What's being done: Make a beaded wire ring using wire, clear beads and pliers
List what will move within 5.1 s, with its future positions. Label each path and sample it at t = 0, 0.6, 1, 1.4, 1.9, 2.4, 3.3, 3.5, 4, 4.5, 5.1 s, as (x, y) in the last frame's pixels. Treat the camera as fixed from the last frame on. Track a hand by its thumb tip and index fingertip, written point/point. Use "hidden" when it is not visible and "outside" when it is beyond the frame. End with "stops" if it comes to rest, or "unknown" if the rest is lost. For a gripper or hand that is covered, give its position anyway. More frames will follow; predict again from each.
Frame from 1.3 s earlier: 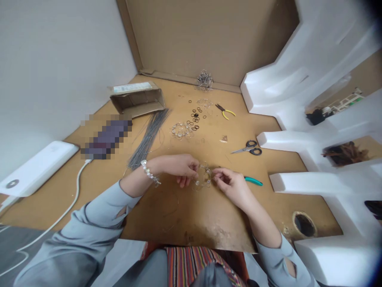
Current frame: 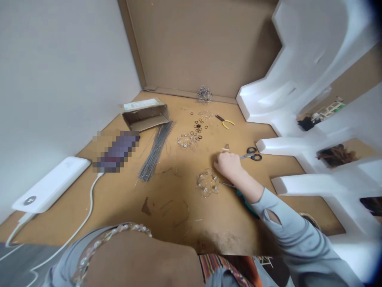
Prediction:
green-handled needle-nose pliers: (242, 194) (242, 194) (242, 194) (242, 194) (242, 194) (242, 194) (242, 194) (242, 194) (242, 189) (274, 186) (271, 173)
short thin wire piece: hidden (220, 157) (221, 152) (225, 151) (228, 149) (231, 150) (226, 159) (232, 152) (218, 156) (217, 167) (231, 170)
right hand: (217, 161)/(220, 161) (228, 160)/(223, 160) (229, 157)/(224, 160) (225, 151)/(224, 152) (232, 153)/(230, 155) (234, 150)/(233, 152) (235, 150)/(230, 152) (243, 166)/(243, 149) (250, 202)/(244, 189) (277, 203)/(260, 192) (281, 178)/(270, 168)

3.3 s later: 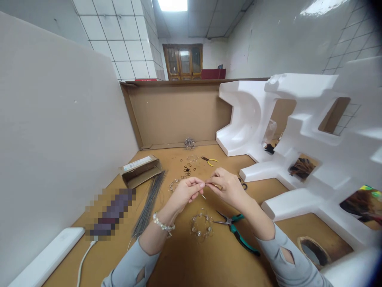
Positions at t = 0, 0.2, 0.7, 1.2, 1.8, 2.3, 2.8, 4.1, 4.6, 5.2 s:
green-handled needle-nose pliers: (235, 226) (235, 226) (234, 223) (243, 208) (240, 197) (240, 195) (239, 197) (240, 197) (241, 193) (243, 189)
short thin wire piece: (204, 193) (207, 186) (196, 192) (195, 201) (206, 201) (208, 206) (209, 208) (210, 210) (218, 207) (208, 194)
left hand: (205, 184)/(204, 187) (204, 183)/(201, 187) (204, 183)/(201, 185) (206, 191)/(203, 194) (208, 201)/(205, 202) (207, 205)/(205, 205) (209, 206)/(206, 207) (210, 210)/(208, 210) (215, 205)/(217, 210) (209, 198)/(199, 205)
right hand: (207, 184)/(206, 187) (220, 196)/(218, 182) (243, 235)/(236, 222) (247, 222)/(237, 217) (248, 199)/(239, 193) (243, 188)/(235, 184) stops

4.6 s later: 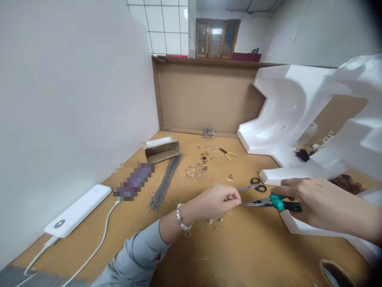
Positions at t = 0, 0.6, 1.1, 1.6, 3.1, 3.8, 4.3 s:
green-handled needle-nose pliers: (272, 198) (274, 193) (269, 197) (262, 196) (248, 215) (252, 211) (252, 211)
short thin wire piece: (241, 204) (232, 188) (230, 186) (229, 191) (228, 193) (228, 196) (231, 200)
left hand: (238, 201)/(238, 206) (233, 193)/(220, 197) (232, 189)/(220, 191) (232, 190)/(223, 194) (228, 194)/(218, 198) (228, 198)/(223, 202) (219, 208)/(223, 208)

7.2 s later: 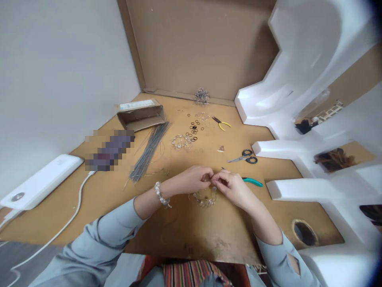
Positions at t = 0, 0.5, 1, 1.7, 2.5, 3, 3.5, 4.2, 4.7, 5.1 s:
beaded wire ring: (205, 193) (208, 182) (207, 183) (214, 179) (216, 176) (218, 178) (218, 180) (216, 187) stops
left hand: (208, 183)/(210, 183) (212, 170)/(210, 172) (211, 165)/(209, 164) (212, 168)/(212, 169) (212, 167)/(214, 167) (215, 175)/(220, 173) (214, 174)/(220, 170) (214, 179)/(217, 178) (212, 179)/(212, 182) (213, 179)/(211, 183)
right hand: (215, 181)/(213, 185) (216, 179)/(220, 171) (219, 175)/(218, 177) (223, 175)/(222, 172) (223, 174)/(225, 175) (224, 174)/(224, 174) (226, 175)/(224, 175) (224, 181)/(219, 179) (223, 182)/(216, 180) (224, 181)/(217, 177)

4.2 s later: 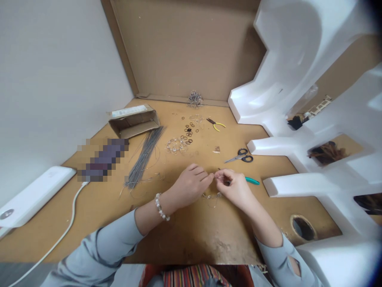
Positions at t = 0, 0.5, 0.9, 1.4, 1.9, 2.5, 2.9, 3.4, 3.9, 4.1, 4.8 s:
beaded wire ring: (212, 189) (211, 190) (211, 190) (209, 188) (205, 189) (208, 197) (205, 201) (206, 203) (207, 207) stops
green-handled needle-nose pliers: (239, 181) (239, 181) (239, 181) (239, 181) (239, 181) (236, 186) (243, 183) (232, 194) (256, 214) (252, 213) (247, 211)
left hand: (209, 181)/(213, 179) (207, 180)/(208, 183) (208, 181)/(207, 184) (210, 174)/(210, 178) (209, 171)/(211, 175) (210, 177)/(213, 183) (212, 181)/(213, 189) (216, 185)/(219, 189) (219, 190)/(220, 195) stops
right hand: (219, 181)/(215, 180) (218, 183)/(212, 182) (220, 182)/(212, 178) (217, 183)/(213, 182) (209, 183)/(211, 181) (239, 200)/(237, 176) (248, 193)/(244, 183) (219, 200)/(221, 195) (253, 221)/(251, 213) (257, 221)/(254, 213) (251, 216)/(250, 210)

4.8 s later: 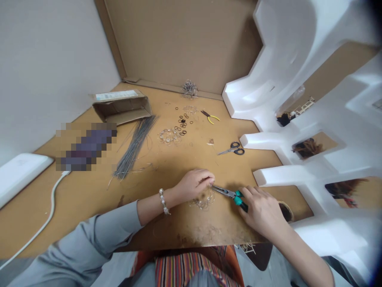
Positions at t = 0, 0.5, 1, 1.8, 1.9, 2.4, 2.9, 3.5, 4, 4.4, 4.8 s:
green-handled needle-nose pliers: (238, 198) (237, 195) (240, 197) (238, 184) (231, 182) (230, 176) stops
left hand: (213, 180)/(214, 184) (212, 178)/(212, 185) (211, 178)/(212, 185) (212, 178)/(212, 182) (212, 178)/(212, 181) (210, 174)/(211, 177) (194, 190)/(187, 186) (199, 185)/(199, 186) (196, 187)/(200, 182) (197, 188)/(202, 182) (198, 189)/(202, 186)
right hand: (242, 202)/(241, 197) (240, 200)/(242, 198) (244, 203)/(243, 198) (237, 189)/(237, 179) (231, 186)/(232, 176) (209, 179)/(210, 166) (210, 179)/(210, 173) (206, 181)/(207, 183) (208, 185)/(206, 190) (210, 185)/(208, 189) (207, 187)/(205, 191)

